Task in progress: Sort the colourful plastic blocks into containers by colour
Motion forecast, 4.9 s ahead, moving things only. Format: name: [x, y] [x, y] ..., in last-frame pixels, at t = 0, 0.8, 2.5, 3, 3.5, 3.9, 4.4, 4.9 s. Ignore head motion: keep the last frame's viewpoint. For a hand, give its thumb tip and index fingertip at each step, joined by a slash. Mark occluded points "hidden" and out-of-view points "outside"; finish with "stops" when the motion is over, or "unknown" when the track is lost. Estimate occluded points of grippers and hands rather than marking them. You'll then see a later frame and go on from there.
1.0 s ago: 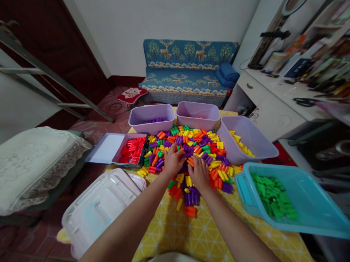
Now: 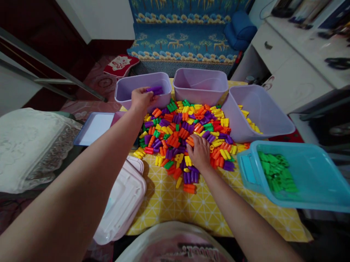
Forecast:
orange plastic block: hidden hidden [192, 82] [203, 88] hidden hidden hidden hidden
left hand: [153, 93]/[152, 88] [154, 94]/[153, 89] [189, 68]/[196, 74] [191, 81]/[192, 84] [177, 135]/[179, 127] [182, 135]/[182, 130] [182, 143]/[185, 139] [181, 144]/[185, 141]

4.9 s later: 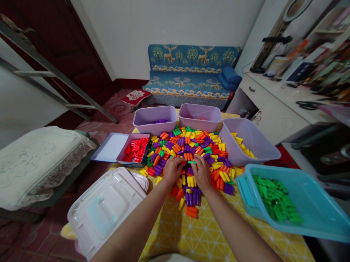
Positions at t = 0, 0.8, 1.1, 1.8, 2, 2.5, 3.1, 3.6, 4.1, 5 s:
green plastic block: hidden hidden hidden hidden hidden hidden [196, 156] [196, 156] [196, 156] [203, 161]
left hand: [184, 164]/[187, 162] [181, 167]/[183, 160] [181, 167]/[183, 161] [181, 168]/[181, 158] [181, 168]/[180, 156] [181, 167]/[180, 154] [180, 166]/[180, 155] [181, 167]/[180, 155] stops
right hand: [193, 163]/[191, 160] [208, 164]/[207, 158] [212, 170]/[218, 164] unknown

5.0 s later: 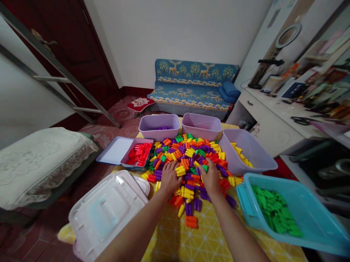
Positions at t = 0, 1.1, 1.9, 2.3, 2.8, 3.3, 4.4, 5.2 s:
right hand: [201, 165]/[204, 158] [222, 164]/[222, 162] [193, 174]/[195, 166] [194, 177]/[196, 169] [194, 177]/[195, 169] [194, 177]/[195, 169] [194, 176]/[196, 169] [192, 172]/[195, 168]

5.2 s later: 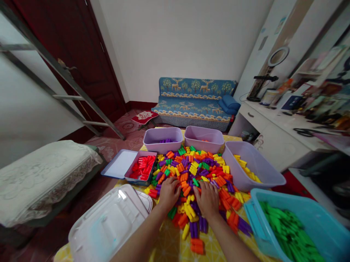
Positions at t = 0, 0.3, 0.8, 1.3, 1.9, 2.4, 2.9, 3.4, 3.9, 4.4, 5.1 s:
purple plastic block: hidden hidden hidden hidden [163, 165] [163, 140] [168, 141] hidden hidden hidden hidden
left hand: [179, 186]/[181, 184] [178, 185]/[180, 186] [168, 169]/[170, 161] [164, 170]/[167, 168] [167, 168]/[168, 164] [164, 142]/[161, 138] [166, 143]/[164, 140] [169, 186]/[166, 172] [175, 180]/[170, 170] [172, 168]/[174, 163] [171, 172]/[170, 163]
right hand: [196, 187]/[198, 183] [199, 180]/[198, 181] stops

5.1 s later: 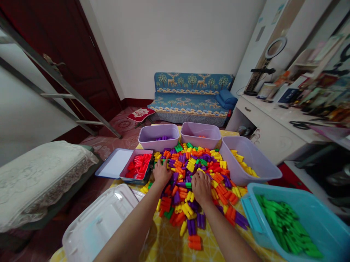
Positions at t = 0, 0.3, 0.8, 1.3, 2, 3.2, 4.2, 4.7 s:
left hand: [168, 169]/[167, 160] [169, 166]/[168, 159] [175, 169]/[173, 162] [167, 157]/[169, 152] [169, 159]/[165, 157] [168, 186]/[170, 173] [173, 176]/[175, 165] [178, 176]/[176, 166]
right hand: [194, 177]/[193, 178] [194, 177]/[193, 178] [194, 178]/[193, 178] [194, 179]/[194, 177] [194, 179]/[194, 176] [194, 179]/[194, 180] [194, 180]/[195, 178] [201, 174]/[199, 171]

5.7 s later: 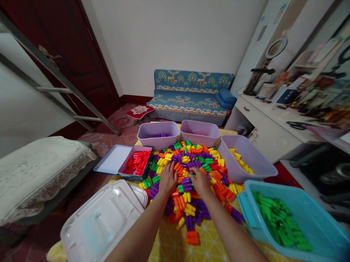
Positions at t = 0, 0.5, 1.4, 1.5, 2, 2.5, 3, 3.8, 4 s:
yellow plastic block: [186, 174] [188, 176] [242, 156] [243, 156] hidden hidden hidden hidden hidden
purple plastic block: hidden hidden [191, 167] [191, 167] [191, 167] [191, 167] [177, 145] [163, 134] [163, 134]
right hand: [192, 175]/[189, 171] [189, 178]/[187, 174] [242, 159]/[239, 155] [243, 159]/[240, 155] [195, 164]/[196, 159] [187, 168]/[188, 165] [175, 148]/[176, 145] [184, 207]/[180, 191] [189, 191]/[184, 180]

